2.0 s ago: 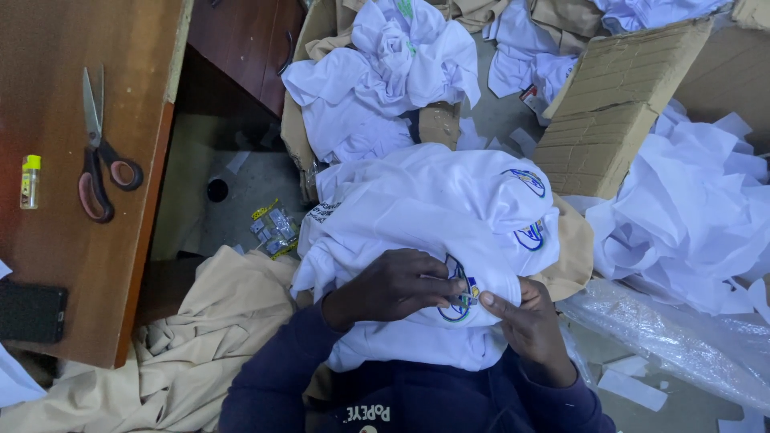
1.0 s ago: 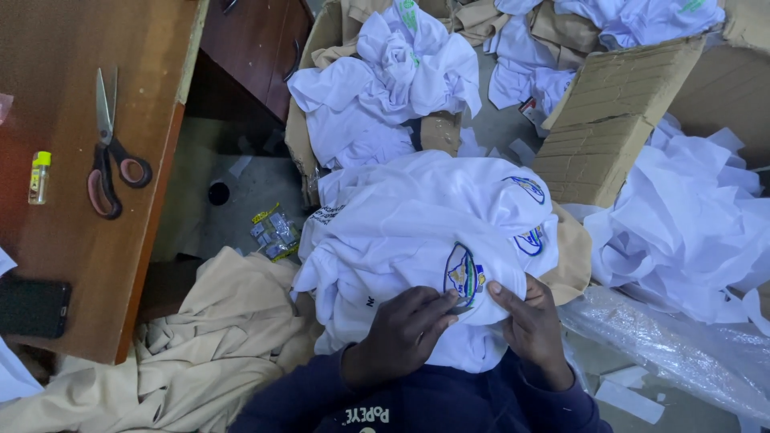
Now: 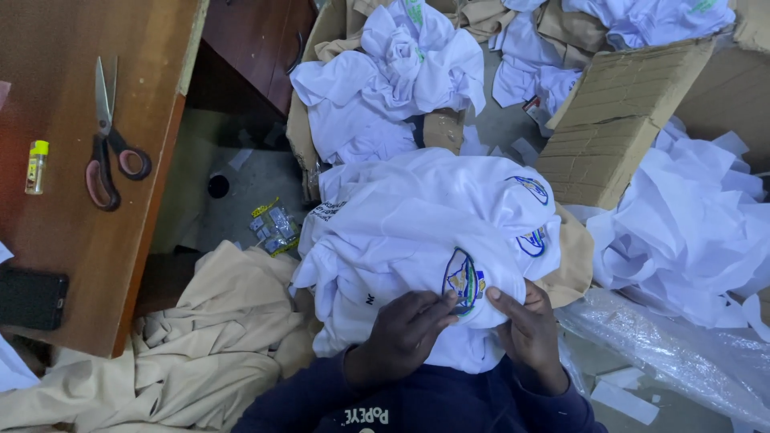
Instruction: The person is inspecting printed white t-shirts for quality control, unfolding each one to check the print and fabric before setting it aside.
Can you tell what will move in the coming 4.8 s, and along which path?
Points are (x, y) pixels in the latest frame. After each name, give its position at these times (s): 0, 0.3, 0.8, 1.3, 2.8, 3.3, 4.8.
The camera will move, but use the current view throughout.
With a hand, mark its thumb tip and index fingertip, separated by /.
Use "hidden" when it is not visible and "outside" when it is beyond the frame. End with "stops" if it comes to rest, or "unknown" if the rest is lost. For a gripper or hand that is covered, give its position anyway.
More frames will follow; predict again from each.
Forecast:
white printed t-shirt: (409, 259) (408, 257) (406, 255) (416, 274) (424, 261) (419, 269) (430, 260)
small metal thread snips: (457, 309) (460, 306) (452, 359) hidden hidden (457, 416) (453, 395)
left hand: (452, 320)/(455, 294) (452, 318)/(458, 295) (460, 374)/(486, 366) (379, 224)/(384, 197) (422, 346)/(459, 315) (435, 416)/(467, 367) (434, 387)/(468, 382)
right hand: (487, 313)/(482, 290) (494, 297)/(484, 281) (496, 301)/(486, 251) (511, 311)/(498, 275) (563, 273)/(538, 283) (485, 310)/(469, 286) (513, 275)/(487, 269)

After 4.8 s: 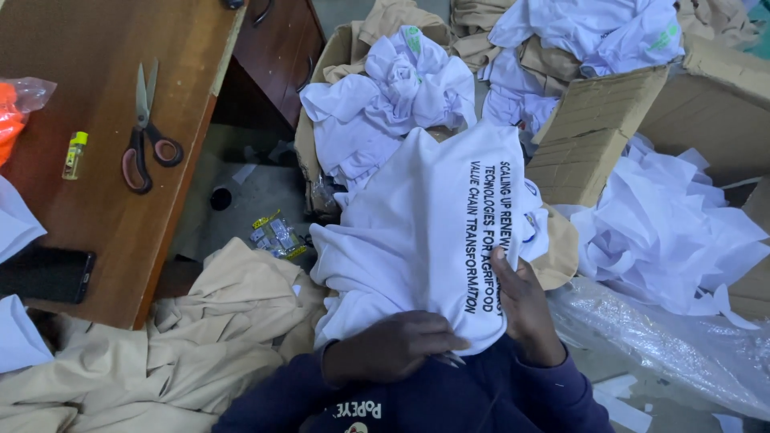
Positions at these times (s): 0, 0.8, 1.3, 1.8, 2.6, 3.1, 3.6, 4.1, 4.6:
small metal thread snips: (450, 357) (441, 322) (444, 340) (439, 336) (441, 346) (447, 348) (454, 343) (454, 344) (464, 319)
left hand: (432, 352)/(463, 344) (450, 342)/(448, 282) (436, 354)/(446, 320) (432, 349)/(440, 329) (434, 359)/(444, 324) (441, 358)/(450, 331) (440, 352)/(452, 334) (443, 352)/(454, 328) (460, 327)/(468, 305)
right hand: (499, 253)/(476, 253) (481, 305)/(460, 299) (484, 321)/(472, 303) (485, 319)/(469, 308) (480, 328)/(472, 311) (480, 334)/(471, 317) (476, 333)/(463, 316) (487, 329)/(469, 313) (497, 292)/(476, 291)

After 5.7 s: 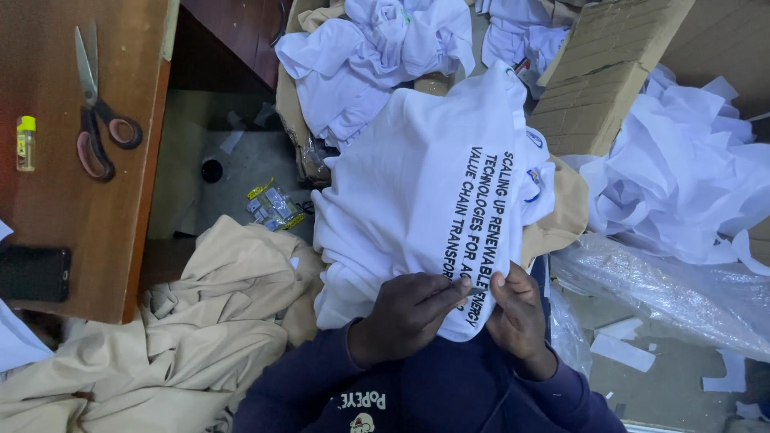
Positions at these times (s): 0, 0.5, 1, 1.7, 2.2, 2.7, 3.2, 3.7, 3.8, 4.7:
small metal thread snips: (463, 300) (464, 300) (461, 299) (452, 273) (452, 276) (446, 272) (445, 250) (439, 298) (430, 297) (436, 294)
left hand: (460, 301)/(470, 281) (460, 303)/(469, 288) (458, 303)/(465, 284) (446, 284)/(452, 260) (444, 288)/(452, 262) (441, 280)/(445, 257) (444, 259)/(445, 233) (432, 305)/(441, 283) (426, 305)/(434, 280) (431, 301)/(440, 278)
right hand: (495, 278)/(475, 260) (495, 281)/(475, 262) (493, 279)/(473, 259) (500, 279)/(481, 257) (500, 280)/(478, 257) (497, 285)/(474, 260) (458, 298)/(454, 276) (493, 266)/(476, 253) (498, 265)/(480, 252) (484, 292)/(491, 259)

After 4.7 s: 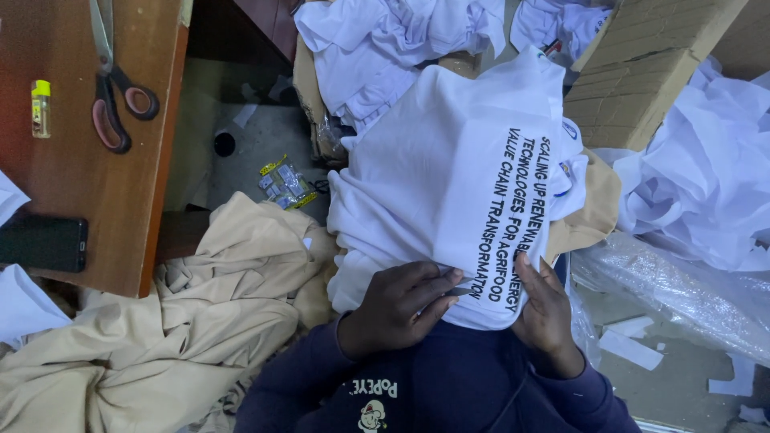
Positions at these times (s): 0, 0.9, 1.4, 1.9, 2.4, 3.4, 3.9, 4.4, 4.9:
white printed t-shirt: (448, 192) (450, 192) (455, 194) (446, 196) (445, 192) (441, 208) stops
small metal thread snips: (458, 291) (463, 282) (465, 281) (470, 302) (467, 301) (473, 285) stops
left hand: (452, 297)/(463, 274) (449, 290)/(465, 276) (452, 288)/(466, 278) (457, 309)/(467, 284) (453, 309)/(467, 287) (464, 295)/(489, 266) (474, 293)/(486, 260) (472, 291)/(481, 263) (471, 293)/(480, 262)
right hand: (503, 288)/(514, 254) (498, 293)/(510, 258) (526, 260)/(503, 252) (506, 277)/(493, 268) (507, 272)/(490, 266) (495, 285)/(480, 258) (519, 239)/(506, 254) (519, 239)/(505, 254) (518, 237)/(499, 248)

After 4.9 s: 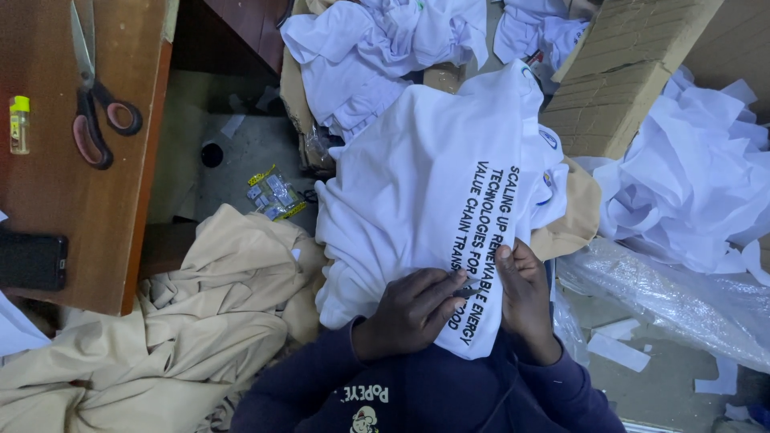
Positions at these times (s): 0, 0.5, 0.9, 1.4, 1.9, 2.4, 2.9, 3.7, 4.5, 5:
small metal thread snips: (463, 292) (465, 295) (470, 289) (465, 291) (462, 268) (460, 267) (455, 267) (456, 267) (462, 267) (447, 258)
left hand: (460, 300)/(468, 270) (463, 304)/(472, 274) (463, 300)/(468, 277) (461, 297)/(466, 275) (458, 288)/(466, 264) (454, 279)/(461, 251) (453, 277)/(457, 248) (453, 275)/(456, 250) (454, 273)/(464, 253) (445, 267)/(447, 240)
right hand: (505, 244)/(486, 254) (509, 247)/(491, 258) (498, 256)/(484, 246) (499, 257)/(486, 245) (505, 259)/(490, 249) (506, 264)/(491, 251) (506, 263)/(490, 250) (503, 263)/(486, 248) (499, 274)/(490, 259) (503, 272)/(487, 255)

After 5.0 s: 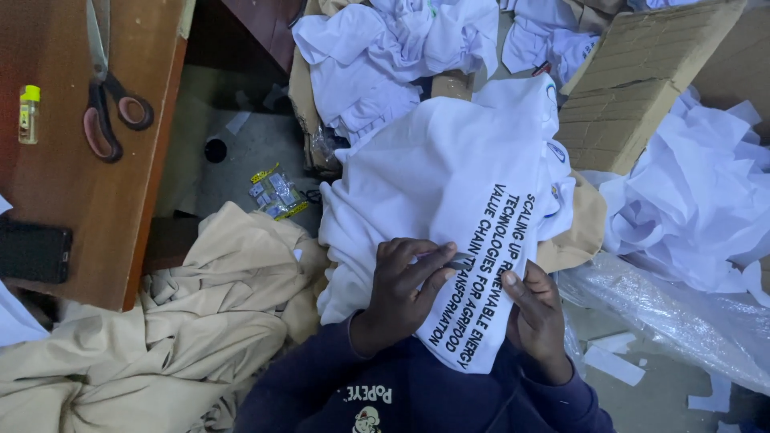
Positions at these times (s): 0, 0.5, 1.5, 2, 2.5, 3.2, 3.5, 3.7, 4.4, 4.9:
small metal thread snips: (454, 265) (463, 263) (487, 264) (496, 256) (492, 255) (490, 246) (490, 246) (491, 250) (485, 252) (482, 246)
left hand: (451, 273)/(454, 247) (456, 269)/(462, 250) (481, 274)/(489, 246) (489, 264)/(499, 236) (480, 261)/(492, 244) (480, 255)/(488, 226) (480, 257)/(489, 227) (484, 262)/(492, 232) (477, 261)/(487, 234) (471, 255)/(479, 233)
right hand: (508, 279)/(493, 263) (508, 283)/(496, 264) (530, 240)/(527, 241) (525, 248)/(527, 247) (515, 252)/(517, 253) (515, 258)/(519, 266) (516, 258)/(517, 260) (513, 262)/(516, 261) (506, 261)/(510, 264) (504, 265)/(508, 270)

